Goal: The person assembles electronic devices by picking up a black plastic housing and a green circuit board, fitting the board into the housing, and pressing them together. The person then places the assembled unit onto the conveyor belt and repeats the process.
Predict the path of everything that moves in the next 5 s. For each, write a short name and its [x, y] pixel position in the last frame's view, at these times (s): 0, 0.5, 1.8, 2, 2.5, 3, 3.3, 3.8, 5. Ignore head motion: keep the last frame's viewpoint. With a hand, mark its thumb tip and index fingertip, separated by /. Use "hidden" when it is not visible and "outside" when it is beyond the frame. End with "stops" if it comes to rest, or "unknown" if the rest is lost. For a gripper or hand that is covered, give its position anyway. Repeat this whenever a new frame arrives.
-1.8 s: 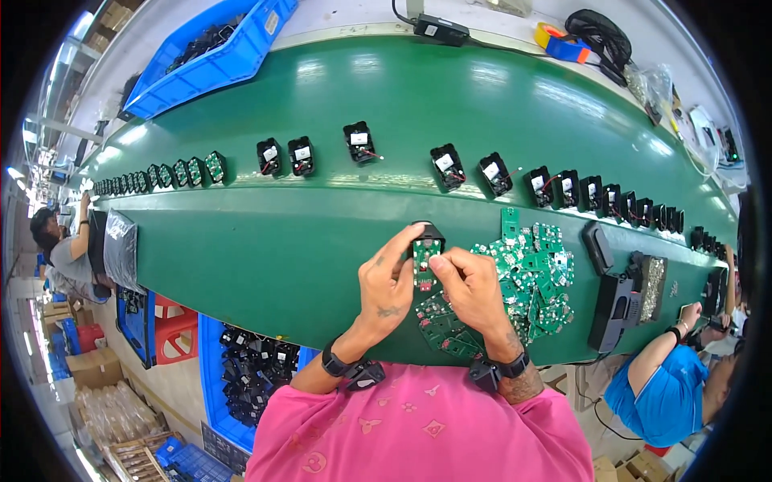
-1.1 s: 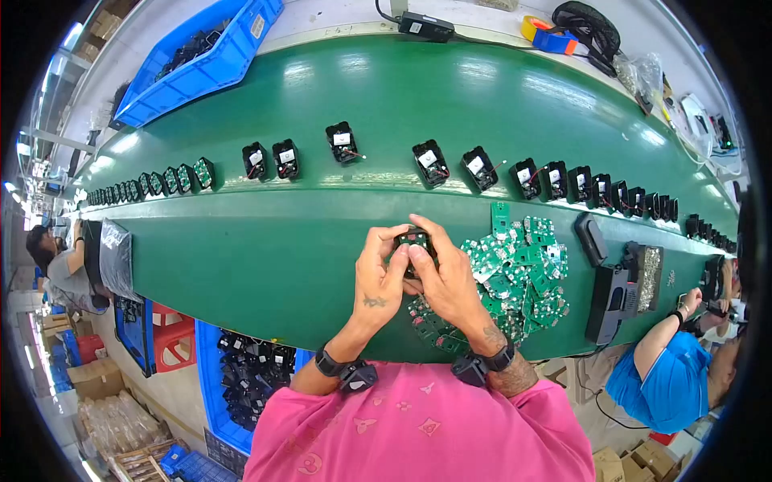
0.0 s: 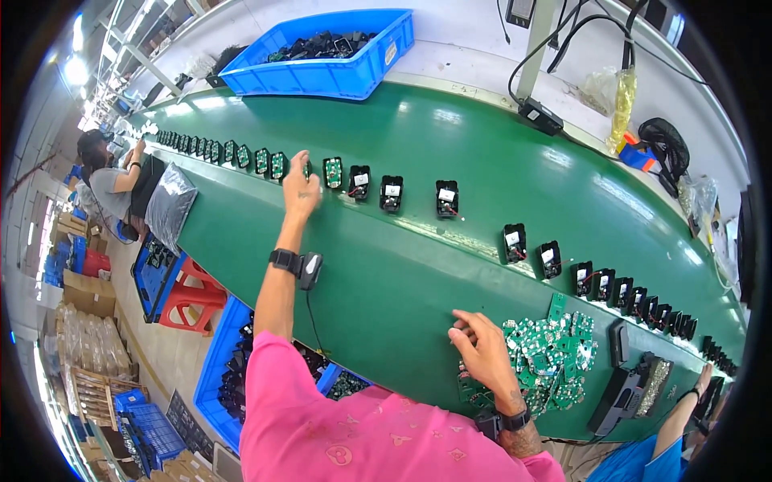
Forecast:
black housing with circuit board: [304, 167] [292, 182] [505, 311] [476, 307] [305, 172] stops
black plastic housing: [358, 182] [358, 182] [358, 182] [358, 182] [358, 182] [357, 181] [386, 214] [473, 363] [491, 366]
left hand: [310, 176]/[302, 151] [313, 197]/[290, 162] [487, 314]/[496, 293] [457, 296]/[463, 276] [302, 165]/[301, 160] [345, 200]/[356, 160] [387, 239]/[378, 194] [463, 383]/[494, 346] [495, 356]/[496, 364]
right hand: [455, 333]/[455, 315] [448, 336]/[447, 319] [497, 317]/[505, 296] [490, 320]/[495, 295] [486, 332]/[485, 320] [493, 332]/[493, 321] [502, 333]/[508, 318] [501, 354]/[504, 349] [510, 364]/[516, 352]

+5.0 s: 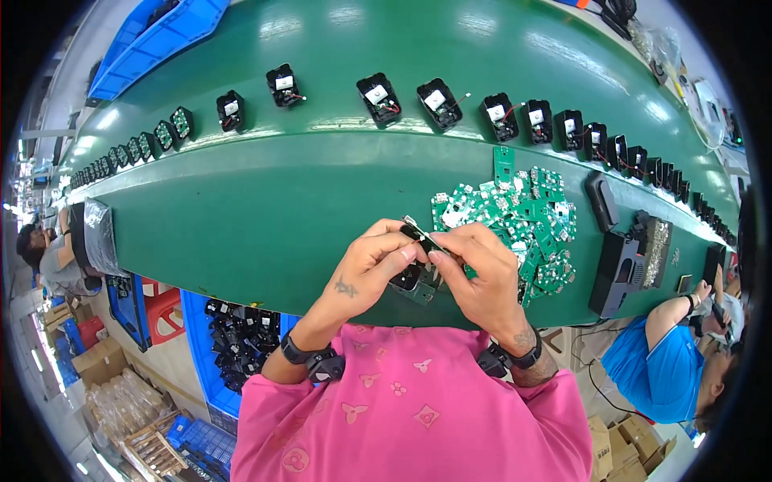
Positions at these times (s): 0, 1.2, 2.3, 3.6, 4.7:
black plastic housing: [407, 268] [422, 213] [431, 198] [431, 222] [426, 201]
green circuit board: [421, 235] [414, 230] [425, 219] [430, 242] [435, 207]
left hand: [412, 251]/[421, 260] [415, 241]/[422, 199] [415, 228]/[425, 185] [414, 253]/[439, 213] [426, 223]/[426, 179]
right hand: [437, 256]/[437, 239] [439, 249]/[431, 233] [436, 234]/[440, 232] [442, 255]/[450, 252] [450, 218]/[454, 218]

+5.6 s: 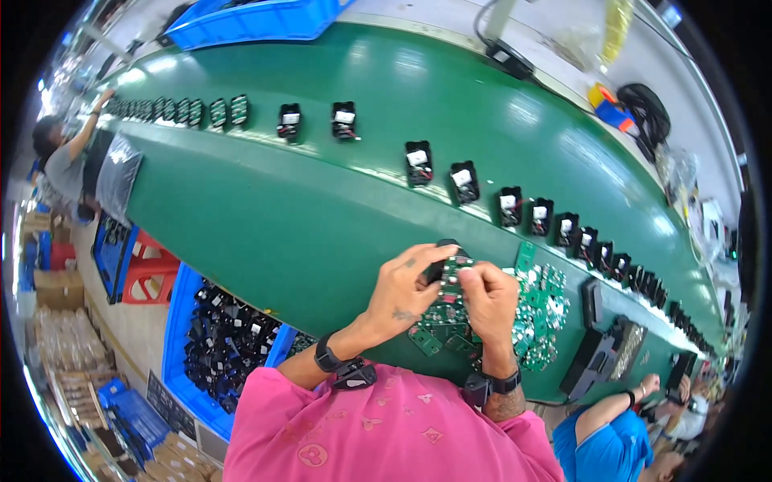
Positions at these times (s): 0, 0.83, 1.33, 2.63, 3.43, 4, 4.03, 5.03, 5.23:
black plastic housing: [444, 259] [441, 262] [442, 262] [383, 149] stops
green circuit board: [455, 277] [441, 265] [442, 264] [383, 149] stops
black plastic housing: [344, 120] [344, 120] [344, 120] [344, 120] [372, 233] [422, 279] [424, 280] [463, 270] [466, 269]
green circuit board: hidden hidden hidden hidden hidden [473, 307] [472, 307] [459, 286] [463, 282]
left hand: [434, 283]/[452, 248] [432, 263]/[434, 239] [434, 260]/[436, 242] [343, 136]/[340, 115] [354, 244]/[373, 208] [430, 286]/[443, 279] [433, 288]/[446, 279] [458, 296]/[451, 235] [458, 290]/[463, 243]
right hand: [460, 271]/[461, 286] [447, 267]/[452, 262] [450, 266]/[453, 241] [477, 299]/[478, 278] [460, 326]/[462, 307] [471, 314]/[476, 279] [470, 317]/[475, 283] [469, 292]/[474, 277] [475, 290]/[480, 273]

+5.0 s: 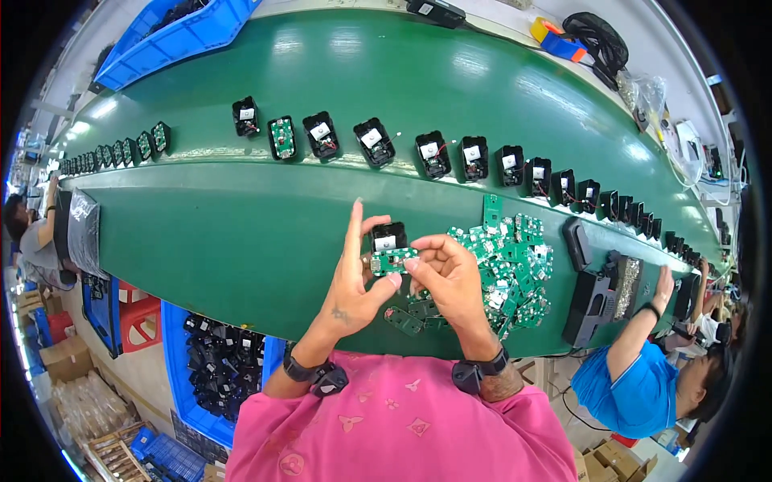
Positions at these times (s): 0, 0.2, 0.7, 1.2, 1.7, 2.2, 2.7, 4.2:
black plastic housing: [390, 243] [395, 241] [405, 235] [403, 233] [414, 239] [389, 234] [401, 243] [424, 236]
green circuit board: [393, 260] [400, 256] [404, 253] [413, 252] [422, 258] [428, 247] [432, 256] [427, 236]
left hand: [393, 272]/[370, 209] [393, 265]/[388, 213] [405, 257]/[399, 212] [400, 256]/[391, 208] [402, 264]/[419, 226] [379, 251]/[366, 209] [394, 263]/[384, 215] [408, 237]/[411, 217]
right hand: [408, 265]/[411, 247] [414, 261]/[416, 241] [424, 252]/[425, 245] [416, 267]/[421, 265] [420, 271]/[421, 271] [399, 250]/[411, 244] [407, 253]/[406, 265] [429, 242]/[426, 210]

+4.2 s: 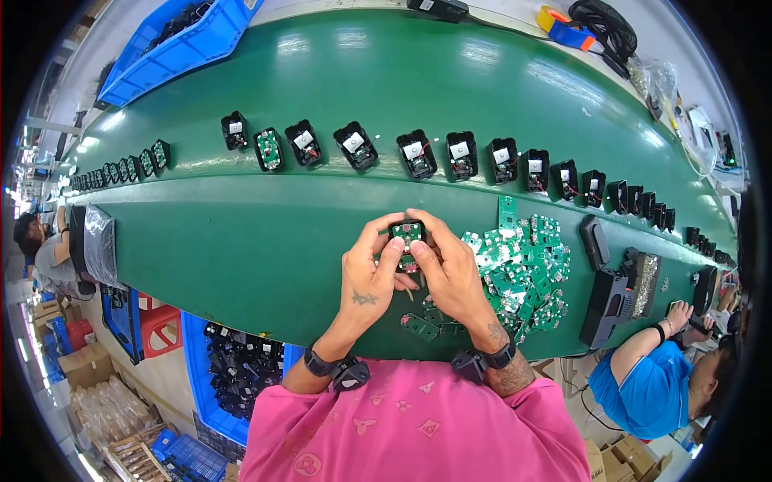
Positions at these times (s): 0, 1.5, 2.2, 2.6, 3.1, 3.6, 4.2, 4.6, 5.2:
black plastic housing: [408, 241] [373, 248] [193, 144] [199, 143] [210, 142] stops
green circuit board: [408, 243] hidden [193, 143] [199, 142] [209, 142] stops
black plastic housing: [234, 130] [234, 130] [234, 130] [234, 130] [307, 241] [406, 280] [429, 247] [429, 245] [445, 248]
green circuit board: [420, 325] [420, 325] [419, 320] [430, 293] [442, 255] [446, 257] [439, 262] [446, 258] [446, 260]
left hand: [397, 241]/[400, 219] [377, 261]/[369, 249] [189, 143]/[185, 134] [230, 146]/[215, 106] [310, 234]/[301, 234] [420, 278]/[395, 272] [441, 280]/[423, 225] [432, 263]/[423, 225] [445, 267]/[438, 231]
right hand: [417, 244]/[414, 212] [386, 262]/[381, 220] [433, 317]/[435, 305] [427, 329]/[422, 319] [445, 271]/[442, 256] [449, 272]/[450, 256] [463, 270]/[454, 252] [467, 274]/[465, 243] [449, 266]/[449, 255]

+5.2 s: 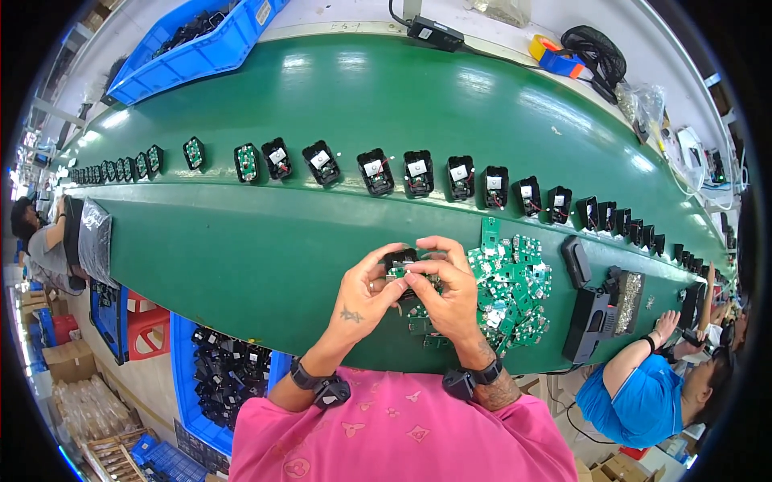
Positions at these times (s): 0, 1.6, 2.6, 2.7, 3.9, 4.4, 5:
black plastic housing: [401, 260] [408, 259] [416, 267] [411, 264] [411, 261] [202, 174] [216, 164]
green circuit board: [404, 274] [418, 270] [432, 269] [432, 270] [411, 263] [200, 172] [215, 164]
left hand: [405, 280]/[401, 246] [398, 279]/[397, 238] [420, 290]/[426, 246] [416, 286]/[422, 244] [400, 261]/[402, 239] [196, 167]/[195, 155] [287, 170]/[275, 129]
right hand: [409, 280]/[409, 268] [423, 282]/[426, 279] [437, 273]/[438, 279] [435, 273]/[437, 280] [408, 262]/[405, 236] [467, 268]/[467, 252] [457, 286]/[464, 259]

